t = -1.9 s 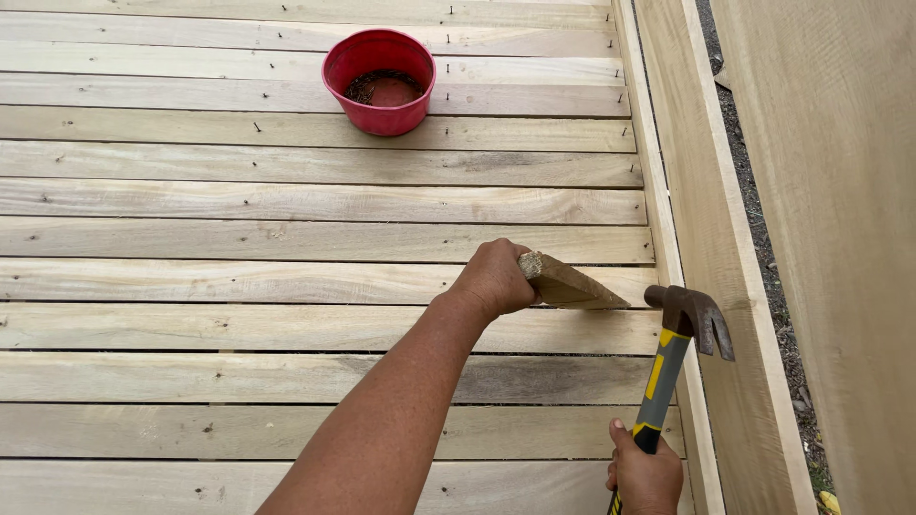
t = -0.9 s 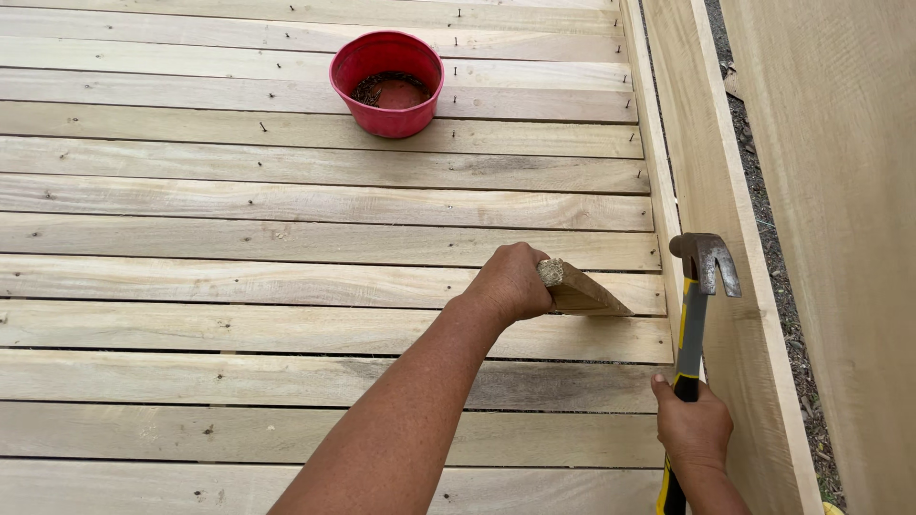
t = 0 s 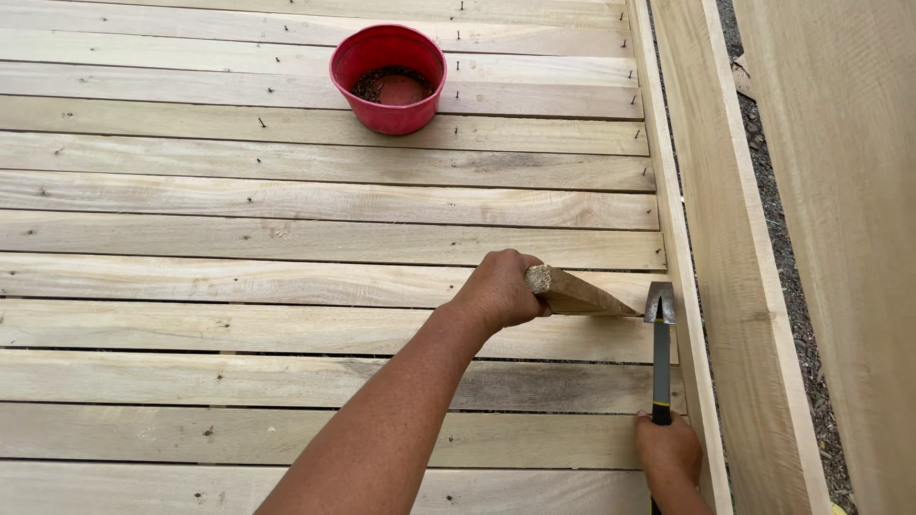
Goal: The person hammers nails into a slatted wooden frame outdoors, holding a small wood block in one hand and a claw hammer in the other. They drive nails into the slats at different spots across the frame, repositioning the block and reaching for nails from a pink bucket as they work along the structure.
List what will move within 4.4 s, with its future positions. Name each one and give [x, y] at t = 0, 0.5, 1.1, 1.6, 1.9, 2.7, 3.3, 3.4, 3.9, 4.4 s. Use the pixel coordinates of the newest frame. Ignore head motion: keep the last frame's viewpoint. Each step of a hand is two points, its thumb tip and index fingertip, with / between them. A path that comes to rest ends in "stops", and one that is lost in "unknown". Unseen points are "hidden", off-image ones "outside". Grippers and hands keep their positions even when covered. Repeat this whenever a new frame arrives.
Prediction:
claw hammer with yellow, grey and black handle: [661, 383] [660, 383] [670, 354] [676, 335] [679, 347] [696, 335] [744, 264] [770, 256] [755, 286] [774, 299]
small wood block: [575, 293] [578, 206] [586, 209] [595, 207] [597, 206] [602, 211] [650, 194] stops
left hand: [556, 316]/[555, 289] [561, 232]/[554, 199] [556, 220]/[565, 191] [558, 216]/[571, 182] [560, 213]/[574, 181] [569, 220]/[579, 200] [646, 208]/[632, 182] [647, 205]/[633, 183] [648, 212]/[634, 190] [644, 209]/[628, 191]
right hand: [644, 415]/[655, 423] [639, 417]/[648, 428] [639, 380]/[650, 403] [649, 364]/[663, 384] [648, 369]/[656, 389] [662, 366]/[675, 387] [688, 308]/[700, 330] [684, 306]/[695, 330] [670, 334]/[681, 352] [697, 343]/[710, 365]

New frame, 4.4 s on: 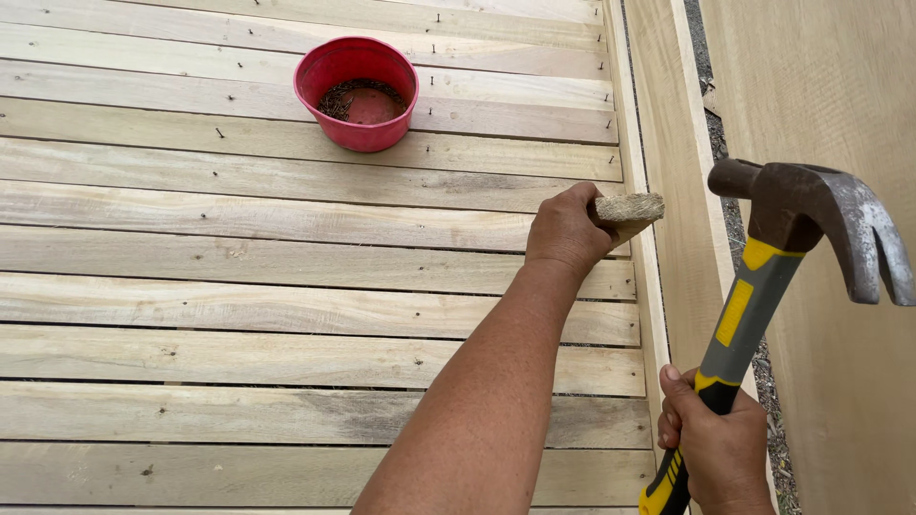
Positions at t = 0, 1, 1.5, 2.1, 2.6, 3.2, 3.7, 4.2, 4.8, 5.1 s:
claw hammer with yellow, grey and black handle: [740, 329] [614, 367] [603, 379] [644, 347] [684, 283] [687, 314] [647, 357] [655, 353] [675, 343] [654, 359]
small wood block: [621, 223] [597, 201] [584, 195] [586, 209] [602, 212] [600, 220] [602, 219] [596, 218] [594, 219] [588, 221]
left hand: [617, 233]/[602, 214] [602, 194]/[586, 164] [591, 172]/[567, 147] [579, 218]/[570, 166] [603, 225]/[590, 197] [598, 232]/[588, 202] [597, 231]/[587, 196] [596, 232]/[584, 194] [589, 237]/[575, 195] [584, 237]/[570, 197]
right hand: [665, 370]/[677, 392] [585, 401]/[596, 427] [577, 417]/[586, 433] [608, 370]/[620, 391] [631, 327]/[640, 352] [629, 350]/[638, 372] [620, 385]/[630, 405] [625, 377]/[634, 398] [630, 372]/[642, 391] [624, 385]/[639, 403]

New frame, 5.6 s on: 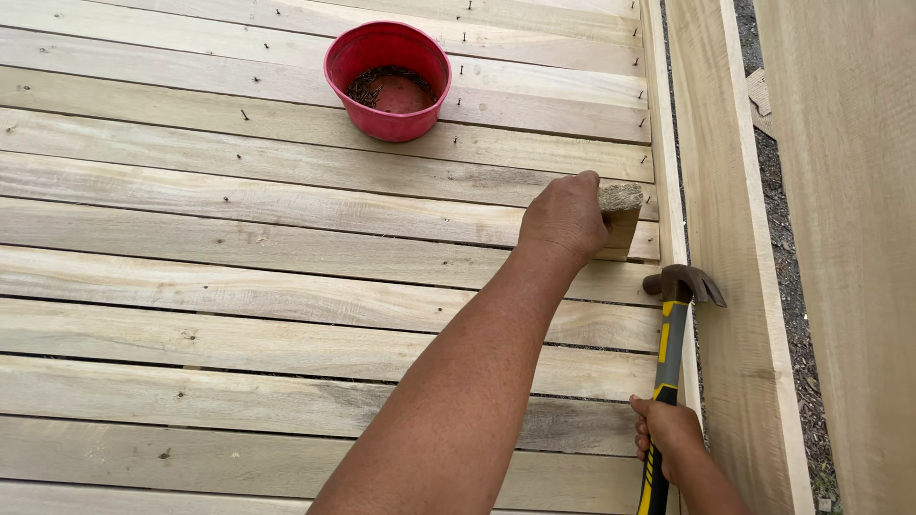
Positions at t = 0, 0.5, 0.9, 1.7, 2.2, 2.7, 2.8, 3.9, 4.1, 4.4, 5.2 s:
claw hammer with yellow, grey and black handle: [668, 375] [692, 358] [664, 371] [669, 399] [607, 405] [601, 402] [612, 402] [662, 416] [676, 414] [670, 397] [668, 412]
small wood block: [617, 222] [626, 217] [628, 217] [622, 216] [615, 218] [605, 220] [604, 221] [606, 219] [607, 219] [608, 219] [592, 218]
left hand: [601, 230]/[595, 200] [623, 226]/[603, 202] [628, 227]/[605, 203] [609, 221]/[602, 197] [601, 223]/[592, 199] [593, 231]/[582, 198] [591, 230]/[581, 198] [593, 227]/[585, 199] [594, 226]/[585, 196] [596, 224]/[583, 195] [577, 223]/[565, 192]
right hand: [633, 397]/[645, 413] [649, 386]/[658, 404] [627, 389]/[639, 405] [643, 435]/[655, 456] [625, 468]/[640, 453] [625, 474]/[641, 448] [629, 470]/[646, 447] [624, 452]/[634, 461] [645, 453]/[662, 463] [643, 433]/[672, 436] [647, 423]/[660, 436]

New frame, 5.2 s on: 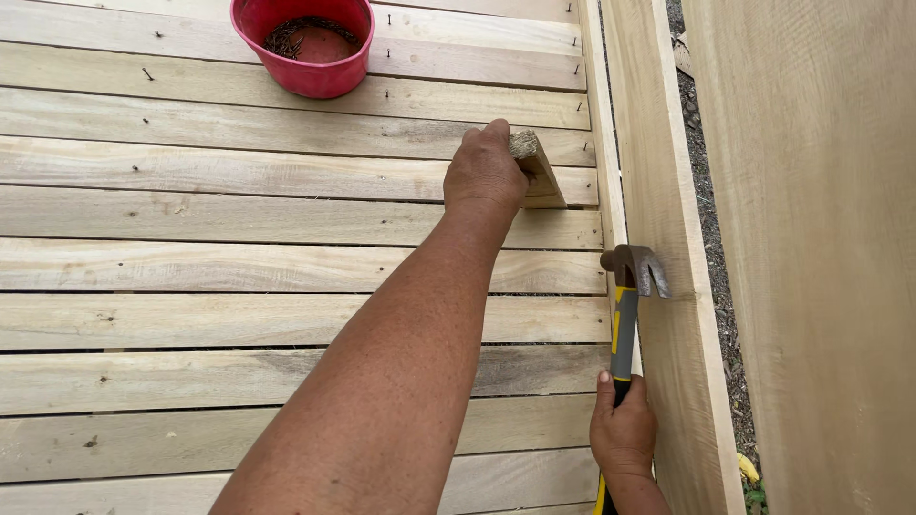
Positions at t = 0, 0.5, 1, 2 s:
claw hammer with yellow, grey and black handle: [621, 358] [651, 355] [635, 351] [618, 357]
right hand: [602, 370]/[615, 381] [620, 377]/[630, 390] [610, 366]/[619, 377] [606, 363]/[615, 388]

